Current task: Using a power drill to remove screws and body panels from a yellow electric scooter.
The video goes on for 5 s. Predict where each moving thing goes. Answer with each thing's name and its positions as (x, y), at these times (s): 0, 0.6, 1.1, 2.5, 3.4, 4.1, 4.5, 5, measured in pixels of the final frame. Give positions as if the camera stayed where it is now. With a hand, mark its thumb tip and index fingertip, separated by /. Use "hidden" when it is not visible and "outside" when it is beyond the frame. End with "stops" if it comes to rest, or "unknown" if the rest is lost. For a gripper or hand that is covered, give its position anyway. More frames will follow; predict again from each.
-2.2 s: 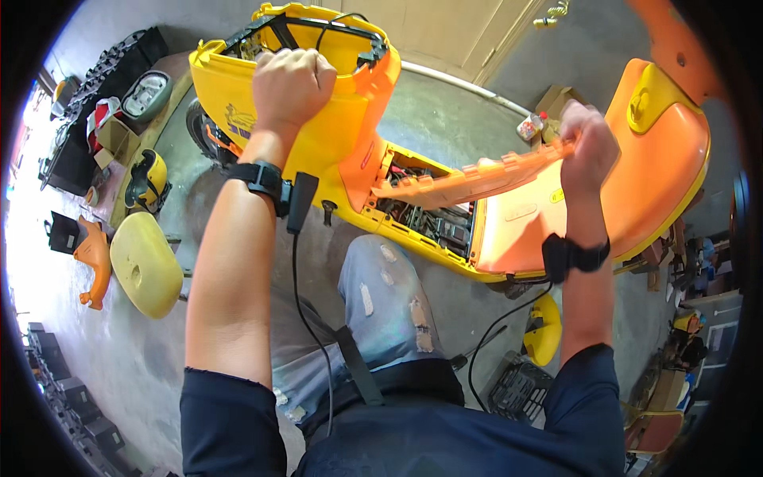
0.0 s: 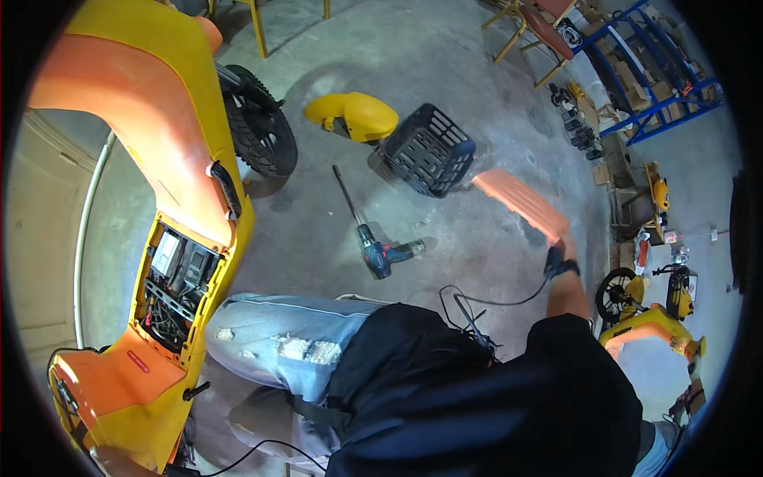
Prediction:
orange plastic floor panel: (521, 203) (474, 219) (466, 219) (466, 219) (466, 219) hidden hidden hidden
blue cordless drill: (379, 255) (379, 255) (381, 251) (409, 159) (527, 220) (259, 372) (255, 415) (246, 390)
long metal socket extension: (346, 193) (346, 193) (349, 193) hidden hidden (284, 476) (239, 476) outside
right hand: (560, 225)/(554, 229) (458, 238)/(454, 237) (404, 260)/(388, 242) (407, 175)/(415, 142) (559, 197)/(477, 148) (278, 347)/(291, 381) (247, 378)/(258, 390) (243, 371)/(260, 396)

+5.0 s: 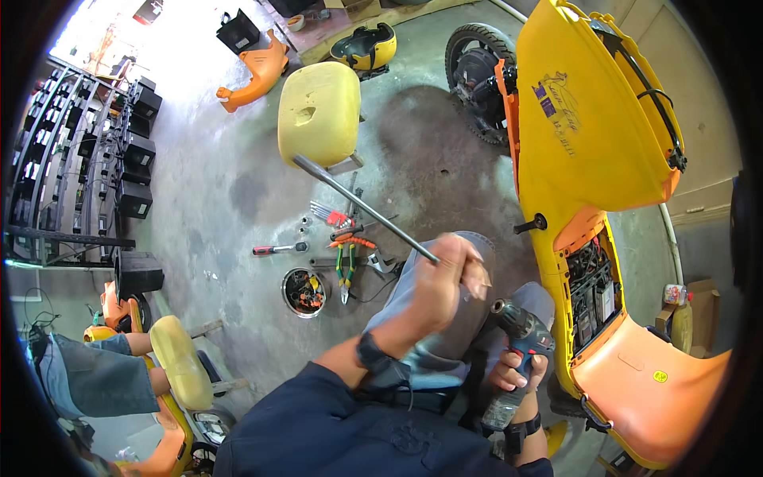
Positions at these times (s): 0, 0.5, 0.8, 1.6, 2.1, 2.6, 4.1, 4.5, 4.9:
blue cordless drill: (525, 335) (557, 320) (540, 312) (544, 310) (543, 314) (535, 347) (510, 399) (512, 402) (516, 395)
long metal socket extension: (361, 206) (268, 274) (367, 299) (363, 300) (358, 302) (358, 302) hidden hidden hidden
left hand: (449, 241)/(470, 257) (294, 276)/(303, 283) (355, 318)/(348, 328) (383, 273)/(376, 277) (355, 245)/(353, 255) (472, 255)/(487, 264) (513, 274)/(513, 329) (527, 288)/(518, 339) (531, 290)/(517, 327)
right hand: (540, 360)/(509, 339) (569, 339)/(547, 318) (549, 325)/(527, 314) (550, 324)/(532, 310) (544, 327)/(531, 306) (525, 375)/(507, 342) (490, 398)/(519, 366) (502, 397)/(524, 372) (491, 403)/(528, 367)

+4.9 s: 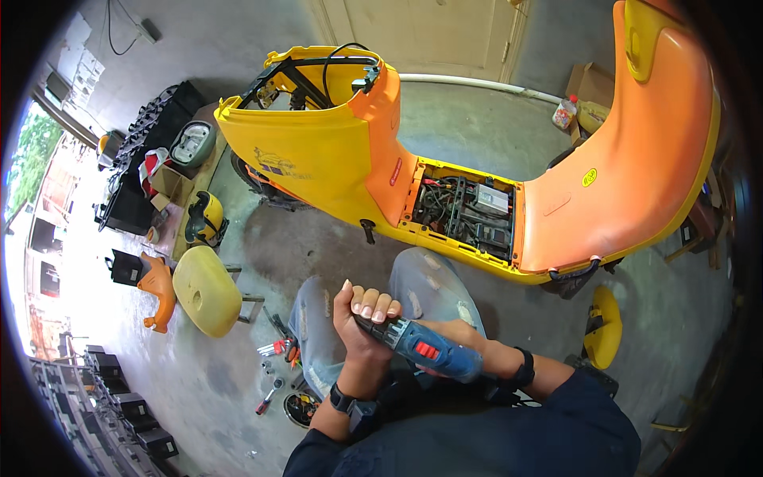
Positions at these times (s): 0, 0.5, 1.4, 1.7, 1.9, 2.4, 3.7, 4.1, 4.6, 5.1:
blue cordless drill: (426, 348) (429, 335) (462, 207) (454, 208) (455, 206) (452, 194) (466, 206) (501, 227) (528, 239) (527, 236)
left hand: (345, 283)/(354, 313) (349, 281)/(356, 306) (410, 288)/(420, 289) (408, 290)/(418, 291) (409, 291)/(418, 291) (410, 289)/(419, 290) (430, 230)/(423, 224) (428, 242)/(419, 245) (422, 248)/(423, 252) (426, 249)/(428, 254)
right hand: (424, 369)/(411, 324) (427, 357)/(425, 313) (455, 214)/(455, 216) (446, 216)/(448, 218) (447, 215)/(449, 217) (443, 205)/(446, 211) (457, 218)/(456, 222) (506, 232)/(496, 233) (521, 248)/(518, 249) (522, 243)/(518, 248)

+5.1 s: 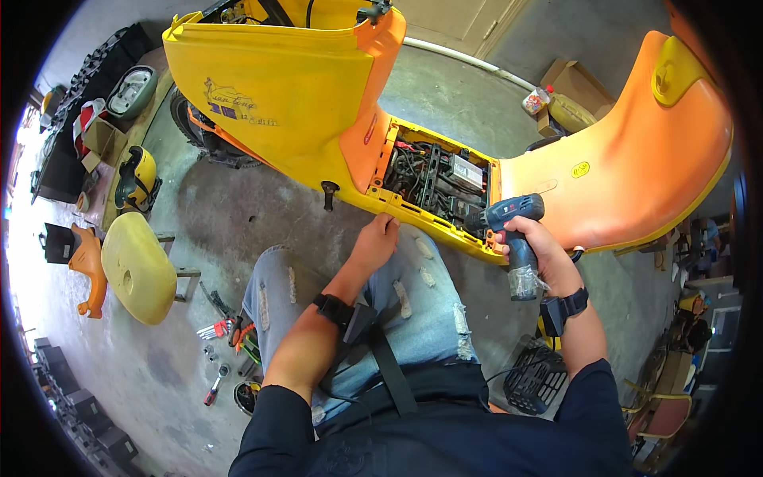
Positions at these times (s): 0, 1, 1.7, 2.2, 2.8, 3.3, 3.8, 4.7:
blue cordless drill: (514, 218) (511, 210) (515, 215) (537, 243) (524, 276) (453, 326) (421, 291) (410, 281)
short screwdriver bit: hidden hidden (465, 225) (473, 222) (466, 257) (363, 329) hidden hidden
left hand: (396, 221)/(396, 226) (395, 225)/(398, 227) (457, 231)/(455, 222) (474, 228)/(471, 225) (480, 271)/(478, 254) (345, 334)/(369, 321) (340, 289)/(349, 272) (354, 263)/(358, 250)
right hand: (508, 225)/(502, 229) (505, 220)/(502, 224) (510, 223)/(502, 227) (552, 255)/(525, 248) (540, 302)/(508, 288) (464, 360)/(435, 345) (446, 307)/(405, 308) (438, 287)/(387, 292)

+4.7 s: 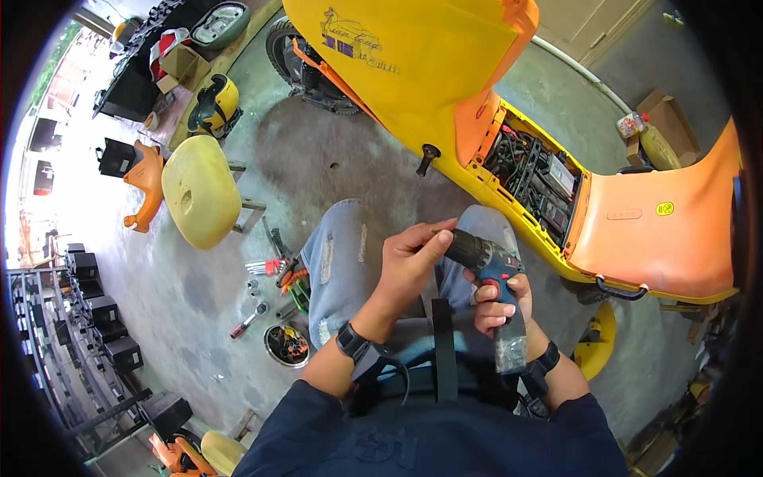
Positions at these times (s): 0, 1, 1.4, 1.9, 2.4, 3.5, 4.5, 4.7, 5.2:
blue cordless drill: (495, 268) (493, 256) (489, 254) (488, 247) (486, 251) (483, 270) (495, 266) (485, 268) (529, 226)
short screwdriver bit: hidden hidden hidden hidden hidden (409, 238) (420, 233) (409, 230) (457, 190)
left hand: (449, 235)/(452, 222) (446, 207)/(457, 198) (441, 209)/(443, 212) (430, 206)/(438, 211) (431, 208)/(449, 206) (440, 234)/(447, 238) (439, 224)/(451, 229) (428, 224)/(442, 231) (454, 220)/(467, 231)
right hand: (517, 282)/(467, 273) (523, 267)/(484, 256) (519, 271)/(480, 257) (516, 270)/(478, 257) (518, 272)/(479, 258) (493, 280)/(459, 277) (500, 279)/(480, 268) (487, 285)/(475, 267) (516, 248)/(501, 239)

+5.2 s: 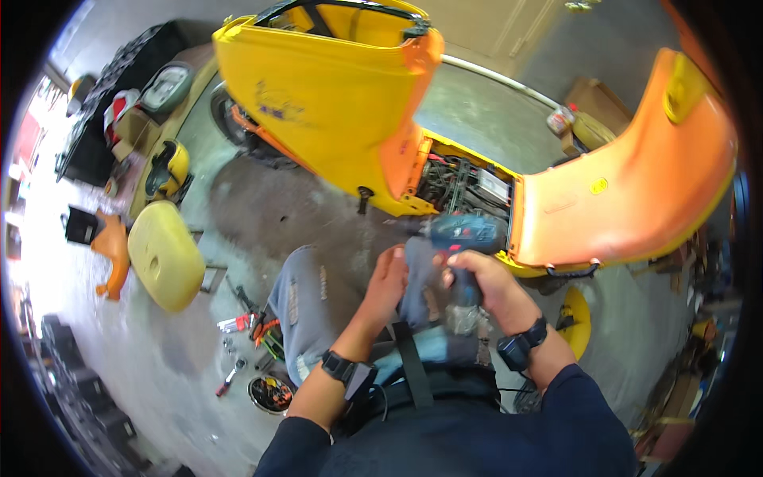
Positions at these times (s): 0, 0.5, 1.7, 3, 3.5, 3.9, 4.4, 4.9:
blue cordless drill: (463, 238) (449, 201) (445, 197) (493, 247) (482, 273) (477, 292) (481, 292) (473, 288)
short screwdriver bit: (391, 222) (397, 201) hidden (423, 235) (435, 252) (428, 282) (432, 282) hidden
left hand: (395, 249)/(410, 256) (406, 257)/(409, 256) (411, 257)/(413, 257) (413, 220)/(427, 235) (431, 251)/(449, 237) (426, 283)/(450, 268) (431, 278)/(447, 270) (427, 269)/(438, 259)
right hand: (454, 260)/(440, 256) (438, 220)/(439, 211) (440, 217)/(436, 203) (508, 268)/(484, 252) (507, 290)/(473, 281) (499, 313)/(464, 302) (502, 311)/(468, 302) (494, 303)/(444, 295)

